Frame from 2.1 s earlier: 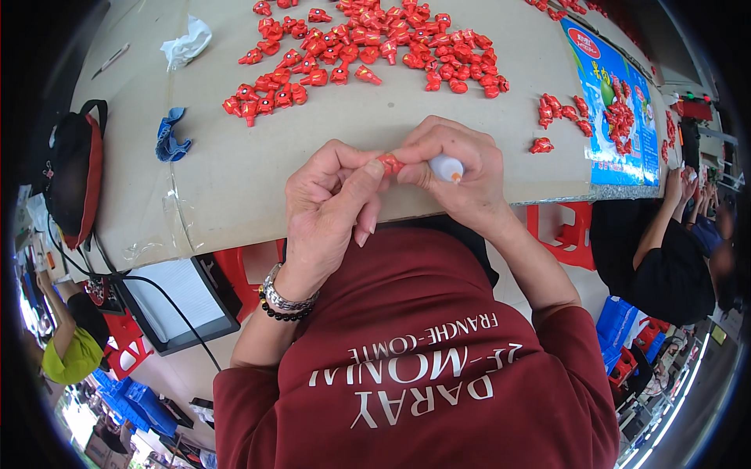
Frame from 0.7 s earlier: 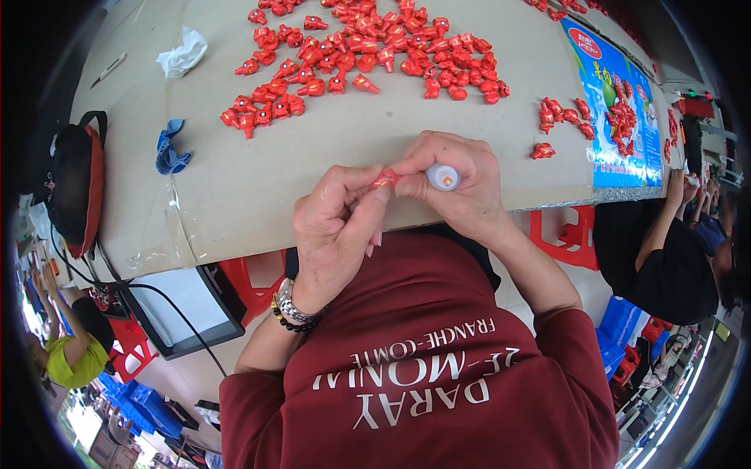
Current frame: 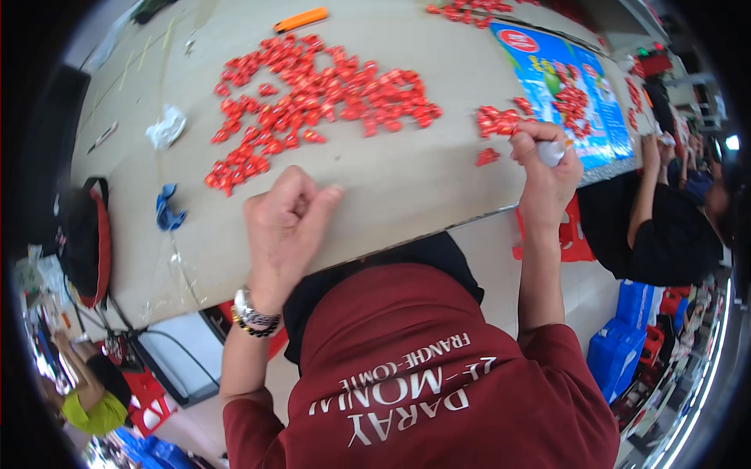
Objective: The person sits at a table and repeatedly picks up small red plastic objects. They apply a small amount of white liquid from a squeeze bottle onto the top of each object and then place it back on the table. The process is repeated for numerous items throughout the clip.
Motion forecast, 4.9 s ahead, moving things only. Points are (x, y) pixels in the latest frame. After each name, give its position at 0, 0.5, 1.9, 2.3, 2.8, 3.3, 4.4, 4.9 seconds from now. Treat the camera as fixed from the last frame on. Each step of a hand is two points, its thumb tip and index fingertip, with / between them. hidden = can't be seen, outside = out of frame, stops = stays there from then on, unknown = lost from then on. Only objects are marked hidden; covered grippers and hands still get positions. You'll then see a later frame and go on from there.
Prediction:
white squeeze glue bottle: (550, 151) (573, 148) (437, 171) (407, 183) (393, 199) (392, 198) (395, 208) (402, 204)
assembled red plastic toy: (506, 128) (547, 132) (536, 143) stops
red plastic toy head: (313, 137) (318, 140) (326, 208) (316, 210) (314, 205) (315, 205) (312, 211) (309, 211)
left hand: (334, 190)/(310, 201) (325, 149)/(306, 137) (325, 222)/(331, 183) (311, 217)/(321, 193) (307, 212)/(324, 192) (309, 212)/(324, 192) (313, 215)/(314, 193) (311, 212)/(309, 197)
right hand: (517, 132)/(519, 130) (555, 139)/(558, 141) (433, 185)/(429, 150) (405, 200)/(416, 168) (389, 216)/(395, 192) (387, 215)/(393, 191) (389, 221)/(399, 198) (395, 220)/(407, 194)

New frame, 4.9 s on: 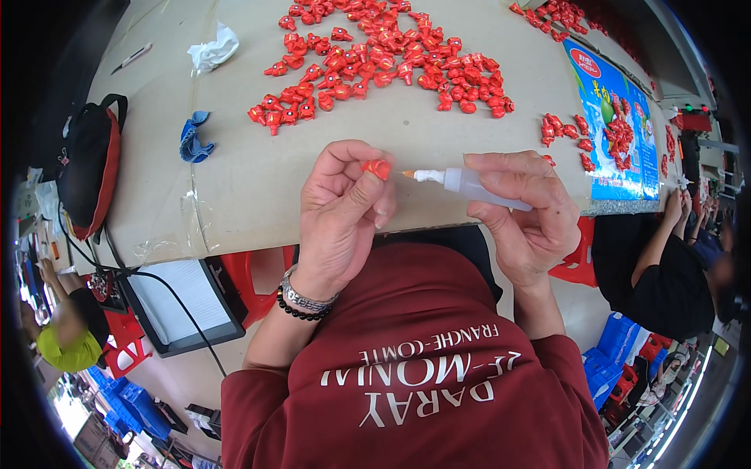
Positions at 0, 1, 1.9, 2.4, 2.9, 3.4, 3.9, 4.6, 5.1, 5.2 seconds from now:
white squeeze glue bottle: (480, 186) (481, 181) (482, 103) (466, 131) (466, 133) (474, 138) (489, 150) (458, 172) (464, 170) (470, 165)
red plastic toy head: (378, 169) (378, 166) (370, 169) (374, 168) (374, 171) (365, 169) (375, 171) (390, 185) (402, 180) (404, 173)
red plastic toy body: (445, 102) (445, 102) (445, 102) (439, 126) (440, 132) (435, 136) (428, 156) (397, 179) (409, 171) (415, 166)
left hand: (374, 170)/(373, 155) (370, 169)/(378, 152) (357, 169)/(375, 157) (361, 173)/(376, 158) (362, 173)/(376, 159) (335, 167)/(373, 170) (341, 162)/(360, 178) (365, 169)/(376, 191) (381, 165)/(387, 183) (381, 164)/(391, 177)
right hand: (466, 201)/(491, 178) (472, 191)/(494, 171) (472, 100)/(461, 88) (465, 126)/(458, 120) (454, 138)/(460, 128) (447, 140)/(446, 121) (435, 156)/(436, 142) (401, 183)/(413, 167) (407, 176)/(418, 162) (416, 168)/(424, 155)

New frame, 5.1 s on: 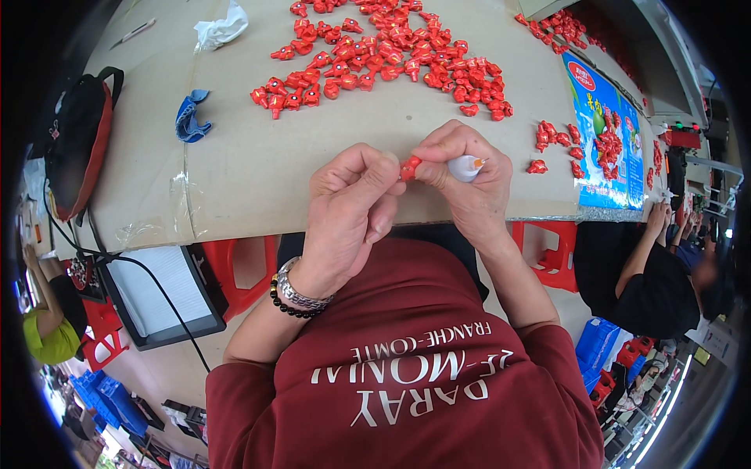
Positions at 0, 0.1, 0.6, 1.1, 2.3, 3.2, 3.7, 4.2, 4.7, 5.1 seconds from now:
white squeeze glue bottle: (465, 168) (471, 163) (465, 164) (466, 172) (465, 186) (468, 200) (466, 203) (544, 165) (564, 132) (545, 145)
red plastic toy head: (405, 172) (407, 166) (411, 168) (416, 170) (402, 165) (411, 175) (411, 176) (490, 125) (531, 112) hidden
red plastic toy body: (413, 164) (419, 159) (420, 161) (424, 163) (416, 166) (421, 175) (420, 176) (505, 128) (539, 117) hidden
left hand: (385, 156)/(390, 175) (386, 154)/(394, 169) (400, 166)/(400, 164) (405, 168)/(409, 166) (396, 172)/(394, 157) (398, 184)/(406, 175) (395, 185)/(404, 170) (383, 237)/(382, 196) unknown
right hand: (408, 170)/(421, 156) (418, 162)/(428, 150) (416, 162)/(421, 157) (415, 167)/(428, 163) (413, 178)/(431, 163) (417, 184)/(432, 179) (415, 188)/(432, 179) (507, 141)/(521, 139) (549, 123)/(557, 119) (521, 129)/(526, 122)

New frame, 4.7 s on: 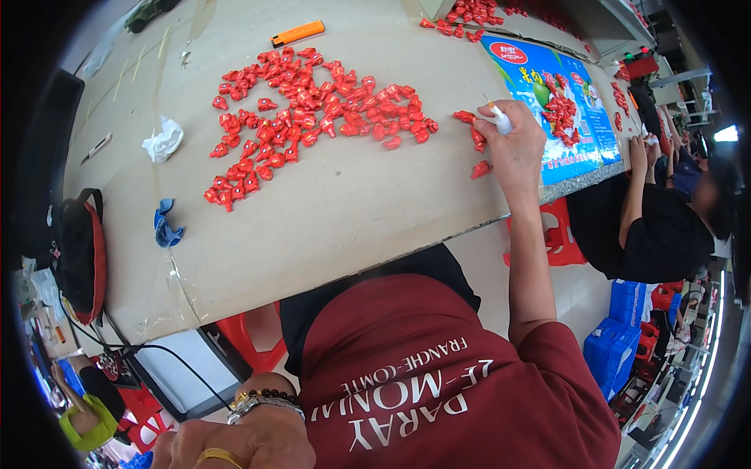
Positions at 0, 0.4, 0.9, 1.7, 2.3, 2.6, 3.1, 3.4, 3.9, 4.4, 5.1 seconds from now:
white squeeze glue bottle: (501, 122) (478, 148) (460, 161) (445, 183) (424, 197) (420, 217) (402, 223) (400, 224) (403, 223) (403, 223) (409, 229)
red plastic toy head: hidden hidden hidden (317, 172) (332, 221) (326, 221) (329, 223) (329, 223) (330, 220) (326, 219) (320, 224)
right hand: (483, 120)/(490, 112) (449, 141)/(451, 133) (427, 162)/(421, 150) (407, 204)/(408, 166) (409, 216)/(415, 177) (408, 233)/(424, 203) (390, 245)/(407, 216) (390, 243)/(403, 217) (396, 232)/(405, 215) (396, 231)/(407, 215) (397, 256)/(417, 221)

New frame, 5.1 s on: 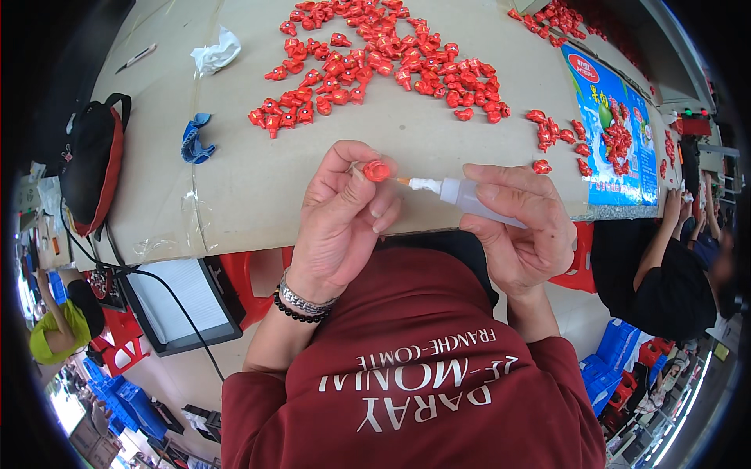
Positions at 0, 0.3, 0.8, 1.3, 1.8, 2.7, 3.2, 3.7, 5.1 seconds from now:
white squeeze glue bottle: (476, 199) (475, 200) (476, 196) (471, 192) (527, 153) (442, 88) (480, 124) (462, 184) (455, 176)
red plastic toy head: (377, 171) (378, 174) (373, 170) (374, 167) (365, 163) (363, 173) (377, 168) (386, 175) (394, 181)
red plastic toy body: hidden hidden hidden hidden hidden hidden (421, 136) (398, 170) (402, 180)
left hand: (361, 171)/(369, 156) (363, 172)/(370, 159) (360, 171)/(365, 157) (358, 169)/(365, 158) (346, 164)/(358, 155) (346, 176)/(362, 170) (361, 171)/(375, 168) (368, 176)/(381, 170) (382, 177)/(386, 185)
right hand: (456, 226)/(488, 193) (453, 227)/(486, 196) (455, 221)/(487, 192) (456, 201)/(480, 184) (499, 163)/(521, 125) (433, 95)/(443, 83) (430, 134)/(434, 130) (410, 178)/(420, 165) (398, 191)/(414, 174)

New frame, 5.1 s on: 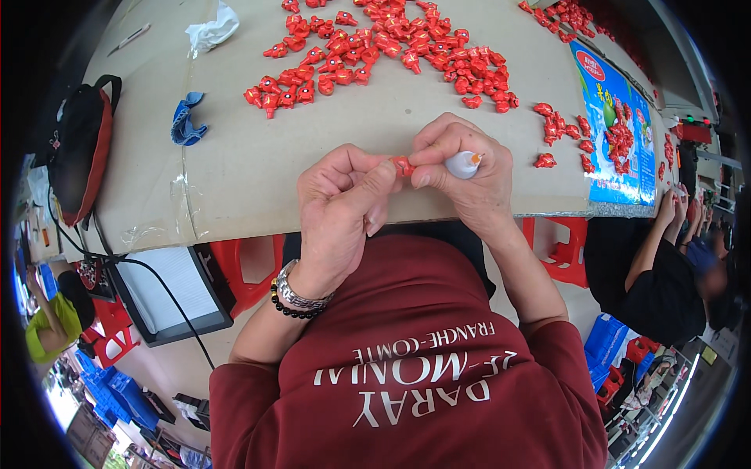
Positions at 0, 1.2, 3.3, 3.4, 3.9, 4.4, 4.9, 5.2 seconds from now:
white squeeze glue bottle: (462, 164) (459, 152) (463, 159) (464, 159) (462, 156) (460, 159) (460, 162) (537, 145)
red plastic toy head: (399, 166) (396, 161) (399, 167) (399, 167) (391, 164) (404, 164) (407, 168) (467, 130)
red plastic toy body: (407, 166) (408, 159) (411, 167) (412, 167) (408, 159) (414, 155) (416, 161) (485, 132)
left hand: (386, 162)/(390, 171) (382, 165)/(383, 161) (387, 176)/(390, 167) (387, 176)/(390, 167) (394, 171)/(392, 161) (387, 160)/(391, 171) (390, 161)/(393, 175) (404, 169)/(394, 155)
right hand: (403, 177)/(420, 160) (409, 162)/(413, 149) (411, 171)/(417, 158) (409, 174)/(416, 156) (411, 162)/(415, 149) (409, 165)/(417, 149) (408, 173)/(420, 159) (489, 136)/(498, 130)

